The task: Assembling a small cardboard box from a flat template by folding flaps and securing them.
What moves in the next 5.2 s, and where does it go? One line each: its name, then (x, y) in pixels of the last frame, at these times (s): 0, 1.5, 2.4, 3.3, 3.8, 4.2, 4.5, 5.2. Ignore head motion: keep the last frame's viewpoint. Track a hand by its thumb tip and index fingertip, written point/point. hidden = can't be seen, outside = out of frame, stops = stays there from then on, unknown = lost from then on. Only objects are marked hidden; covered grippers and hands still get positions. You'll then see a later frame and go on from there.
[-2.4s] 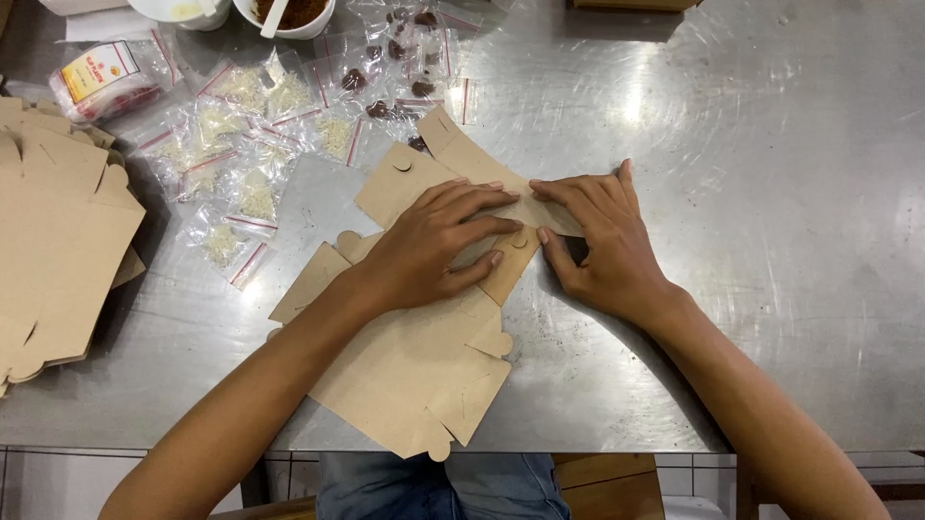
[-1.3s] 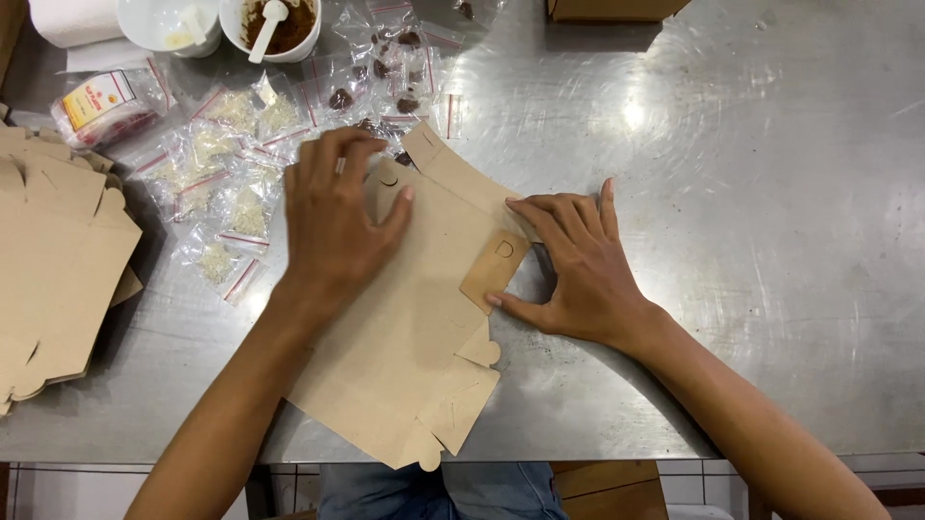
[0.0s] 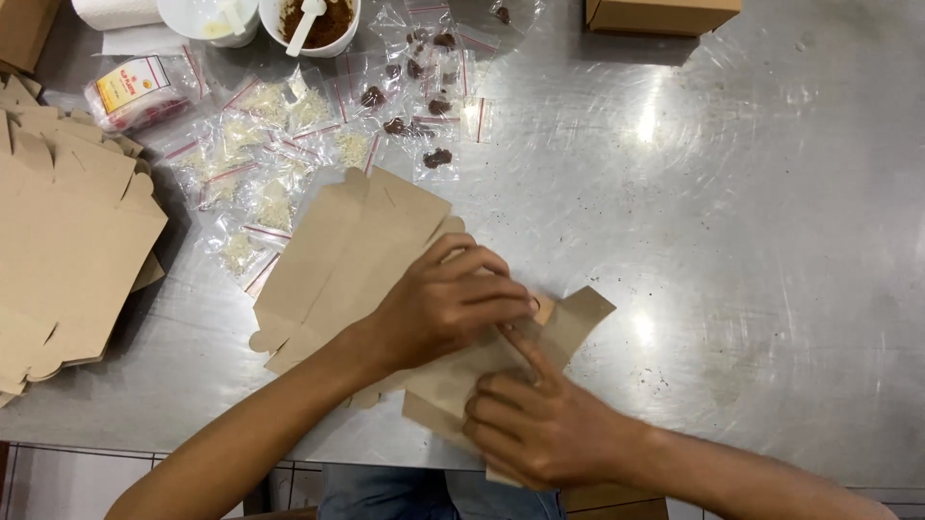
left hand: (520, 308)/(530, 308) (513, 337)/(493, 174) (501, 334)/(499, 179) (499, 335)/(497, 182) stops
right hand: (470, 433)/(479, 427) (496, 294)/(496, 174) (535, 352)/(498, 182) (494, 296)/(503, 166) (531, 354)/(500, 184) (504, 314)/(500, 172) (490, 285)/(507, 170) (524, 343)/(502, 179)

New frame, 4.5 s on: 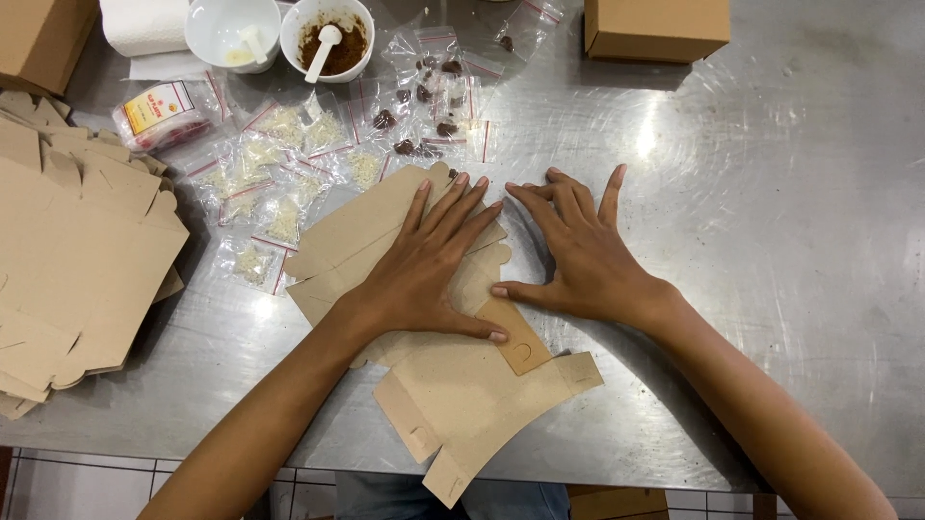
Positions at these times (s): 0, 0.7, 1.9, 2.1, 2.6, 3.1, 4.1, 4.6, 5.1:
right hand: (495, 297)/(510, 188) (527, 353)/(506, 197) (501, 309)/(510, 182) (516, 337)/(509, 187) (534, 362)/(507, 198) (505, 317)/(510, 182) (529, 358)/(507, 199) (494, 299)/(507, 187) (532, 361)/(510, 196)

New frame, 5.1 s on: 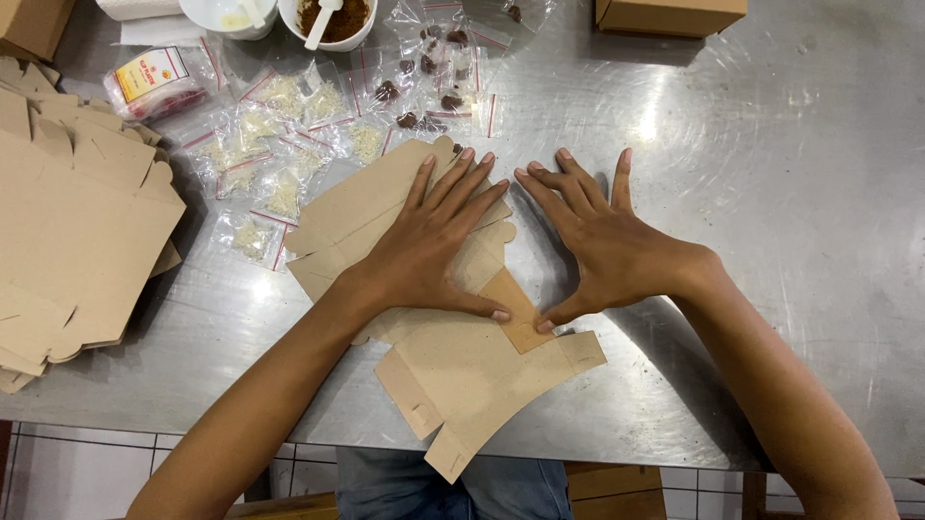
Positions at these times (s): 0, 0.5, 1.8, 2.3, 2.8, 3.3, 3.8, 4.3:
flat brown cardboard box template: (437, 303) (436, 303) (437, 305) (440, 303) (432, 314) (476, 367) (426, 393) (444, 337)
left hand: (507, 327)/(509, 179) (507, 327)/(509, 180) (506, 326)/(512, 182) (506, 320)/(509, 184) (383, 404)/(432, 370) (386, 442)/(400, 439) (276, 337)/(285, 311) (455, 268)/(461, 230)
right hand: (537, 339)/(519, 172) (533, 332)/(518, 172) (526, 336)/(518, 161) (519, 315)/(510, 165) (538, 307)/(482, 303) (586, 315)/(582, 315) (577, 318)/(558, 288) (553, 261)/(545, 257)

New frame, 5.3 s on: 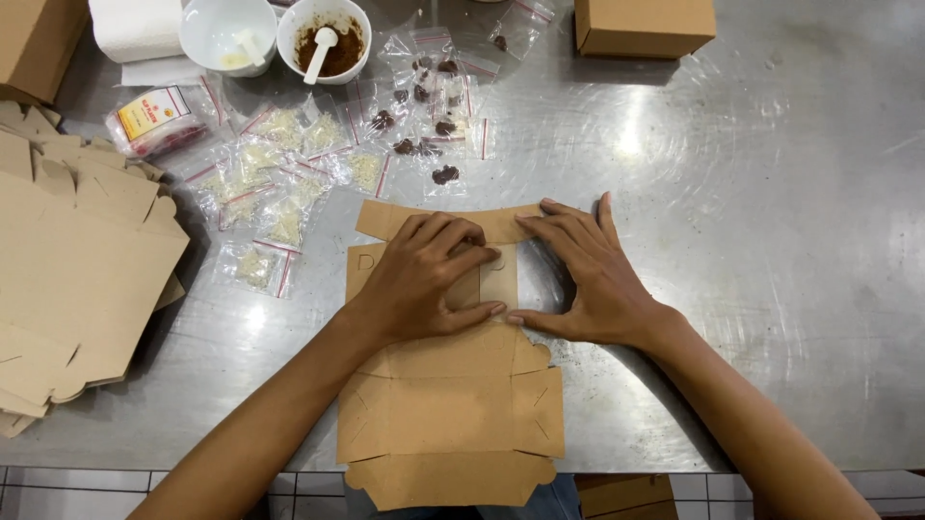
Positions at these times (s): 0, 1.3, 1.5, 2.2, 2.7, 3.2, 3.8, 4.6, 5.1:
right hand: (510, 318)/(515, 218) (515, 328)/(513, 216) (517, 327)/(515, 216) (516, 247)/(517, 203) (512, 311)/(515, 205) (513, 291)/(516, 199) (518, 246)/(520, 204) (515, 304)/(516, 216) (517, 260)/(518, 216)

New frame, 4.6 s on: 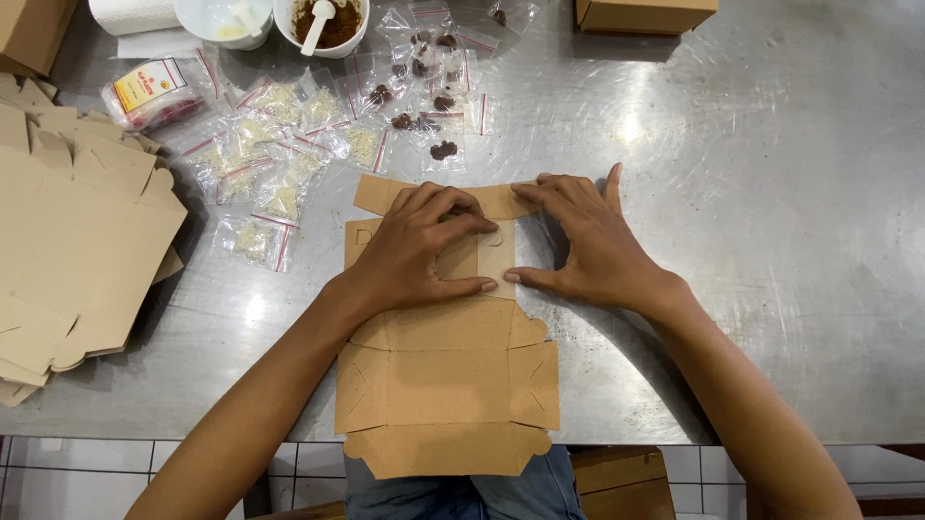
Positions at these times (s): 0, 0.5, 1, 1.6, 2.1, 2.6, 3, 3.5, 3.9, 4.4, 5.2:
left hand: (491, 286)/(491, 231) (490, 286)/(489, 231) (492, 287)/(490, 232) (492, 286)/(490, 231) (491, 288)/(489, 232) (491, 287)/(489, 231) (491, 286)/(489, 231) (491, 287)/(489, 232) (490, 289)/(490, 232) (337, 242)/(321, 208) (376, 238)/(396, 230)
right hand: (513, 279)/(514, 192) (515, 236)/(517, 192) (509, 241)/(515, 194) (509, 304)/(508, 189) (508, 285)/(511, 179) (513, 221)/(515, 175) (510, 250)/(511, 180) (507, 298)/(509, 189) (509, 269)/(512, 182) (508, 249)/(504, 198) (492, 251)/(417, 222)

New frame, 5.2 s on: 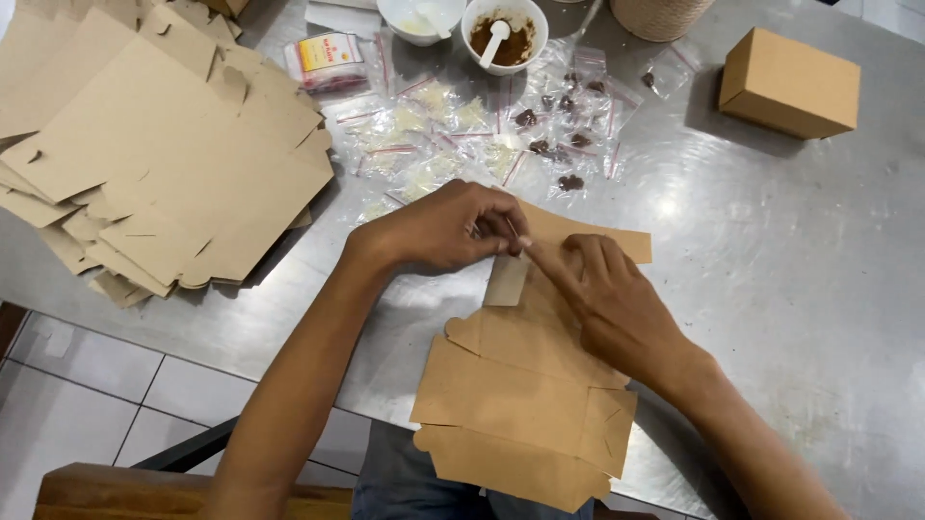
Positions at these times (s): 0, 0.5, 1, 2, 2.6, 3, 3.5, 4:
left hand: (507, 249)/(527, 246) (502, 249)/(509, 218) (486, 306)/(513, 222) (506, 245)/(512, 216) (489, 302)/(515, 222) (501, 250)/(511, 210) (505, 248)/(514, 210) (491, 293)/(516, 215)
right hand: (592, 289)/(531, 243) (573, 290)/(534, 267) (572, 290)/(532, 267) (573, 289)/(529, 262) (568, 291)/(531, 260) stops

